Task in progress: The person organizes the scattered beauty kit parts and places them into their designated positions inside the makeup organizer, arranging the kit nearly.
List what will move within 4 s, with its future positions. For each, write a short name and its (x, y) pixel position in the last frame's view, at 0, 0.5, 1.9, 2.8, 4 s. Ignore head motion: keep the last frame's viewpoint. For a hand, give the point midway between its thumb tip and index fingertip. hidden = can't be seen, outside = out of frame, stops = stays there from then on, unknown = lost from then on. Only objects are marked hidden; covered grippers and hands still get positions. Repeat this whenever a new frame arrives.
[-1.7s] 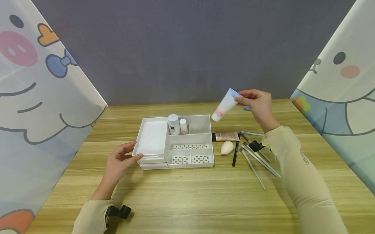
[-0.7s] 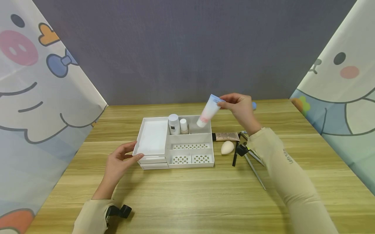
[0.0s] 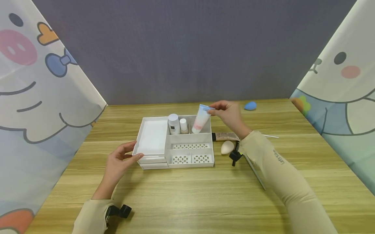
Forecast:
white and blue cosmetic tube: (201, 119) (197, 123) (194, 127) stops
right hand: (209, 109) (203, 114) (195, 124) (208, 117) (233, 130)

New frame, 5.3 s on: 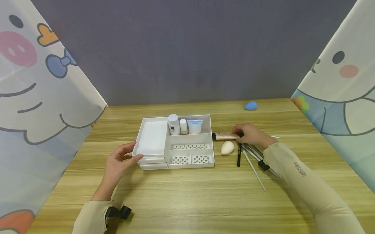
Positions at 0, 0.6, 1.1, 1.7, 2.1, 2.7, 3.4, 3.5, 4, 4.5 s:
beige BB cream tube with black cap: (226, 136) (225, 132) (225, 129) (225, 125) (225, 125) (226, 123) (227, 122) (227, 121) (225, 120) (223, 118)
right hand: (236, 138) (236, 133) (237, 128) (234, 122) (235, 118) (235, 113) (234, 110) (234, 110) (231, 108) (229, 105)

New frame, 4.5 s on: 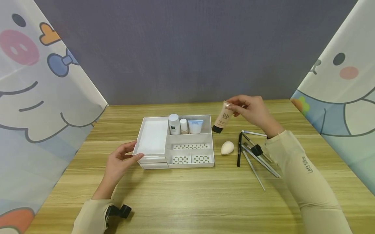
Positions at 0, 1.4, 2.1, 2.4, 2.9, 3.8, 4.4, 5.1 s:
beige BB cream tube with black cap: (223, 118) (208, 122) (206, 126) stops
right hand: (230, 105) (210, 113) (207, 119) (206, 118) (206, 121) (204, 125) (214, 119) (228, 119)

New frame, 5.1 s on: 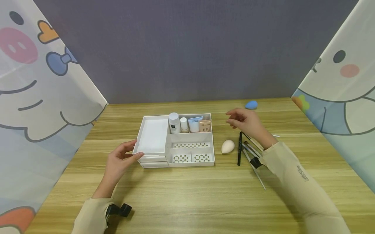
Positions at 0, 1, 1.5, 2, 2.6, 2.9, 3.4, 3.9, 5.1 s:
black makeup pencil: (240, 149) (240, 149) (239, 148) (241, 149) (242, 149) (242, 145) (241, 138) (237, 133) (210, 138)
right hand: (228, 118) (239, 141) (238, 150) (240, 151) (242, 149) (244, 144) (245, 139) (242, 134) (215, 141)

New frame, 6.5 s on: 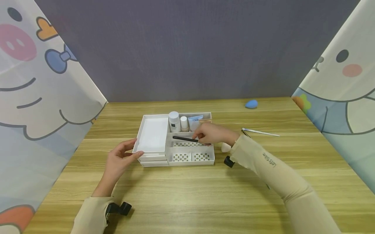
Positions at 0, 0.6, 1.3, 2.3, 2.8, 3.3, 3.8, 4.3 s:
right hand: (195, 141) (196, 144) (196, 142) (213, 128) (229, 114) (240, 106) (249, 98) (256, 99)

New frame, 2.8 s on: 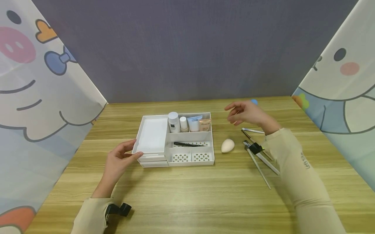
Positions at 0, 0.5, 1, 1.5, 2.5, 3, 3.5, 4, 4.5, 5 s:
blue makeup sponge: (254, 102) (254, 102) (254, 102) (254, 102) (250, 105) (252, 106) (252, 105) (248, 103) (241, 109) (235, 117)
right hand: (228, 114) (240, 105) (248, 98) (255, 99) (256, 100) (257, 104) (257, 103) (254, 102) (247, 107) (241, 115)

